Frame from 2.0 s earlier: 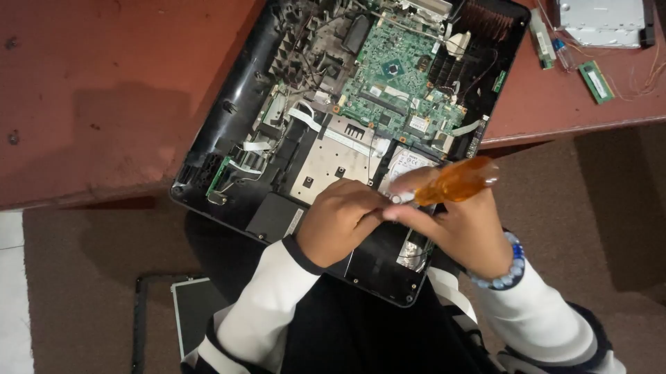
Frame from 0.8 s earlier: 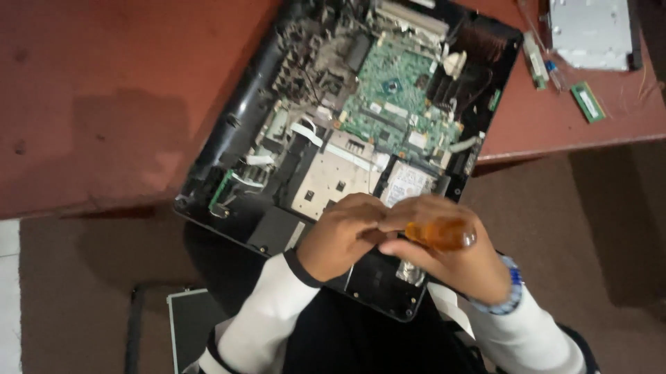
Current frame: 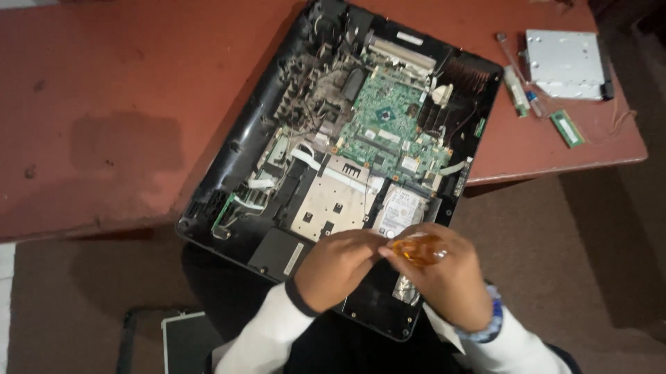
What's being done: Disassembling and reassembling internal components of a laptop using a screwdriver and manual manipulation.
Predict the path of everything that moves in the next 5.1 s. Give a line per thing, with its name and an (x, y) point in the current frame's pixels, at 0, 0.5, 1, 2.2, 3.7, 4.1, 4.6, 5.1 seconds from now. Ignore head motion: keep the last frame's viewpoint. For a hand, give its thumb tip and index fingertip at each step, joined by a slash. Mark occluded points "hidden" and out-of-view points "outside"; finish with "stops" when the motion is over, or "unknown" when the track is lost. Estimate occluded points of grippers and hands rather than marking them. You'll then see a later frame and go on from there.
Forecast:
orange-handled screwdriver: (401, 247) (516, 258) (444, 320) (449, 228) stops
silver optical drive: (566, 64) (566, 64) (566, 64) (566, 64) hidden (315, 321) (295, 309) (315, 290)
left hand: (379, 252)/(389, 249) (227, 205)/(213, 196) (227, 197)/(223, 159) (377, 222)/(375, 214) (382, 215)/(385, 198) (380, 215)/(393, 184) (368, 216)/(353, 206) (259, 297)/(269, 268)
right hand: (382, 255)/(400, 244) (503, 269)/(487, 281) (457, 337)/(458, 308) (570, 244)/(599, 259) unknown

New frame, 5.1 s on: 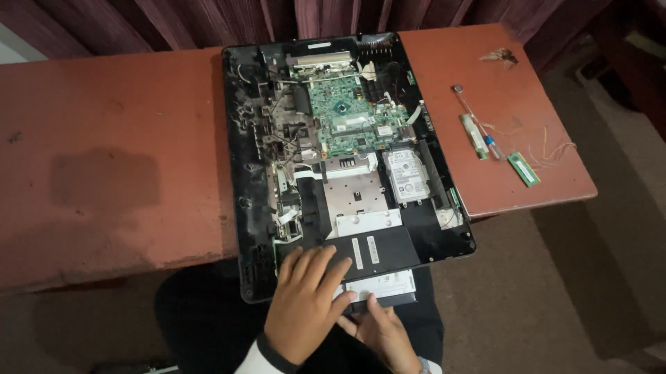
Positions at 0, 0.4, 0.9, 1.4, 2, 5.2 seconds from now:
silver optical drive: (377, 272) (372, 246) (366, 236) (362, 229) (357, 212) (345, 187)
left hand: (356, 290)/(348, 261) (365, 304)/(354, 271) (343, 286)/(348, 281) (365, 292)/(348, 286) (346, 198)/(336, 178) (153, 222)/(160, 219)
right hand: (369, 288)/(354, 295) (378, 299)/(391, 315) (367, 294)/(360, 289) (372, 291)/(370, 274) (367, 268)/(374, 245) unknown

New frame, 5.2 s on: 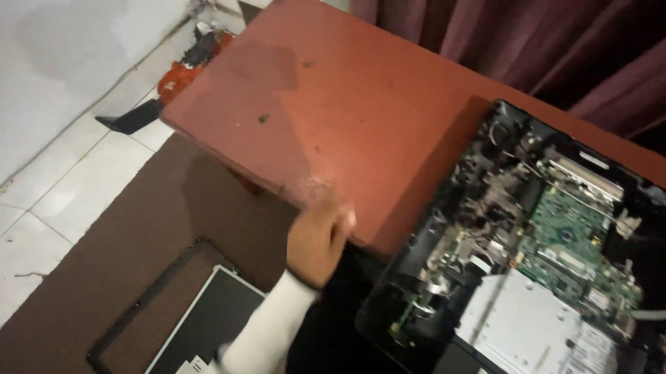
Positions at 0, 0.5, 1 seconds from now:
left hand: (355, 213)/(354, 210) (366, 122)/(368, 125) (367, 147)/(371, 142)

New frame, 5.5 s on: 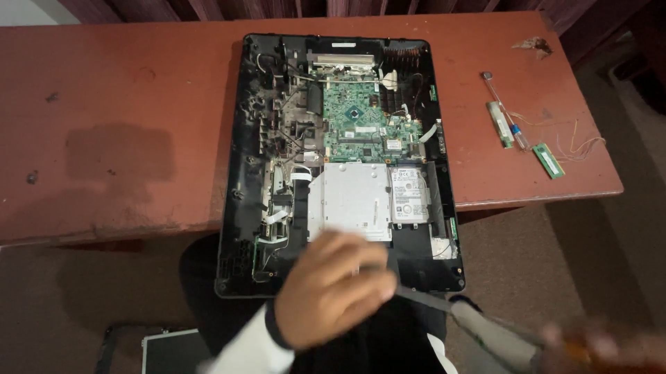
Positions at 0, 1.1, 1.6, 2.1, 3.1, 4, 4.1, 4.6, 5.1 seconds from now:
orange-handled screwdriver: (515, 338) (375, 96) (372, 95) (372, 94) (382, 113) (382, 120) (381, 121) (378, 127) (385, 124)
left hand: (392, 287)/(385, 281) (364, 147)/(358, 151) (364, 147)/(360, 151) (364, 147)/(358, 152) (363, 153)/(364, 151) (359, 149)/(368, 144) (361, 150)/(369, 140) (368, 145)/(368, 142) (368, 148)/(365, 143)
right hand: (601, 331)/(579, 328) (357, 92)/(366, 57) (354, 90)/(363, 56) (354, 90)/(363, 55) (357, 124)/(367, 121) (362, 121)/(364, 120) (362, 124)/(371, 121) (359, 126)/(377, 125) (362, 126)/(381, 129)

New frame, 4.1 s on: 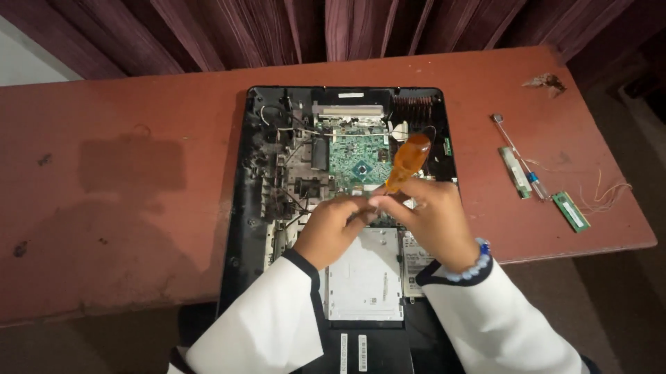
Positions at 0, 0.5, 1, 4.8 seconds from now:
open black laptop chassis: (344, 222) (344, 222) (344, 222) (323, 259)
orange-handled screwdriver: (392, 187) (388, 190) (396, 186) (454, 176)
left hand: (371, 217)/(379, 205) (378, 215)/(378, 210) (378, 215)/(374, 208) outside/(287, 350)
right hand: (371, 200)/(381, 196) (368, 199)/(388, 197) (371, 196)/(392, 199) (472, 114)/(483, 123)

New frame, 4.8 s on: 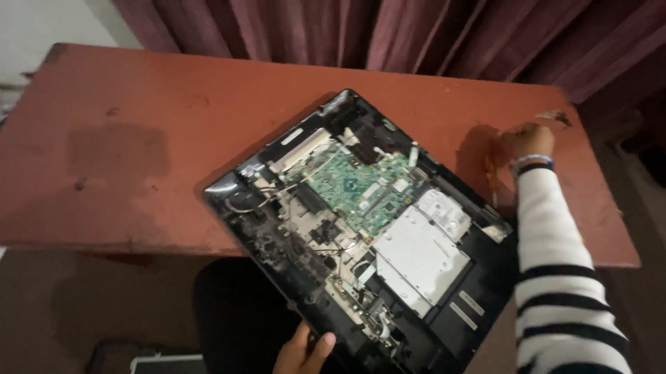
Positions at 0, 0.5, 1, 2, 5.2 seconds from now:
open black laptop chassis: (366, 237) (367, 234) (368, 231) (349, 228) (356, 232)
green RAM module: (578, 226) (578, 226) (578, 226) (578, 226) (556, 273)
small coin-cell battery: hidden (508, 130) (466, 114) (355, 159) hidden
right hand: (503, 132)/(511, 141) (506, 129)/(512, 130) (466, 116)/(469, 117) (352, 161)/(362, 157) (550, 288)/(565, 310)

